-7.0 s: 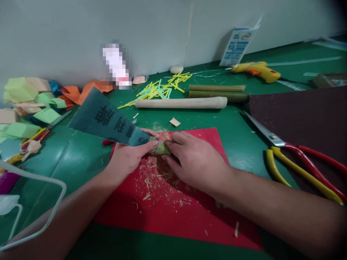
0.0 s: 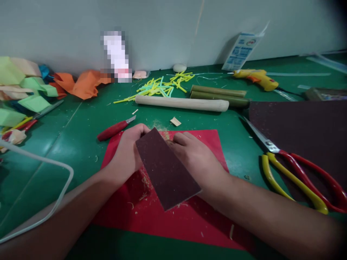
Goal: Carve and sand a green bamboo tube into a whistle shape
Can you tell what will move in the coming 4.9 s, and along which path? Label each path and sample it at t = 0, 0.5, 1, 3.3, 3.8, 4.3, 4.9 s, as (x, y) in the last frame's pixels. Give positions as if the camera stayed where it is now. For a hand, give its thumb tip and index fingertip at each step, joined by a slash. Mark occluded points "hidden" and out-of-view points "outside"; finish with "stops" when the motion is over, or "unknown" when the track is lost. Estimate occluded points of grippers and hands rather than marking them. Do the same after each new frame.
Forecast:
sandpaper strip with teal backing: (163, 165) (122, 140) (116, 156) hidden (162, 160) (155, 164) (122, 177)
short notched green bamboo tube: hidden (162, 148) (164, 148) (164, 147) hidden hidden (174, 173)
left hand: (158, 144)/(147, 144) (151, 127)/(145, 130) (155, 137)/(151, 136) unknown
right hand: (165, 153)/(166, 158) (164, 154)/(166, 153) (166, 156)/(168, 155) (168, 155)/(166, 153) (170, 155)/(166, 154) (166, 161)/(165, 152) (169, 149)/(166, 137)

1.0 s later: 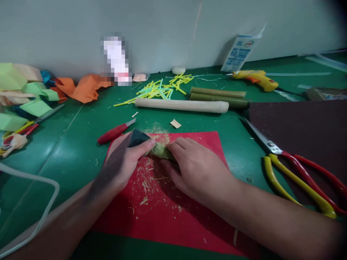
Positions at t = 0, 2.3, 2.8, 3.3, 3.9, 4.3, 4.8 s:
sandpaper strip with teal backing: (117, 160) hidden (162, 163) (155, 168) (122, 182) (113, 188) (80, 167)
short notched green bamboo tube: (164, 152) (164, 150) hidden hidden (175, 177) (173, 176) (154, 150)
right hand: (166, 160)/(169, 158) (169, 159)/(166, 156) (170, 159)/(166, 157) (167, 165)/(165, 156) (169, 152)/(166, 141) (173, 135)/(174, 134) (165, 146)/(177, 143)

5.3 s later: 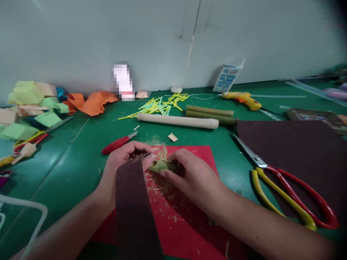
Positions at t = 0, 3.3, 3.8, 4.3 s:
sandpaper strip with teal backing: (133, 199) (150, 159) (140, 160) (133, 162)
left hand: (154, 155)/(152, 154) (170, 162)/(168, 158) (169, 164)/(167, 159) (169, 165)/(165, 160)

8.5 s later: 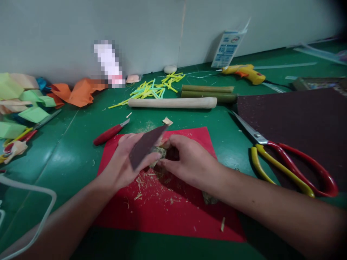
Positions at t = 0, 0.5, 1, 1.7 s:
sandpaper strip with teal backing: (145, 145) (142, 142) (142, 137) (142, 153)
left hand: (160, 151)/(158, 140) (161, 150)/(160, 143) (160, 146)/(159, 141) (154, 140)/(157, 136)

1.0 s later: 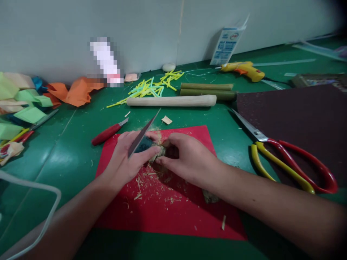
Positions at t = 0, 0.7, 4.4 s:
sandpaper strip with teal backing: (141, 136) (141, 152) hidden
short notched green bamboo tube: (157, 154) (159, 151) (141, 169)
left hand: (160, 145)/(159, 140) (153, 140)/(157, 136) unknown
right hand: (160, 158)/(163, 156) (162, 155)/(164, 155) (163, 153)/(154, 143)

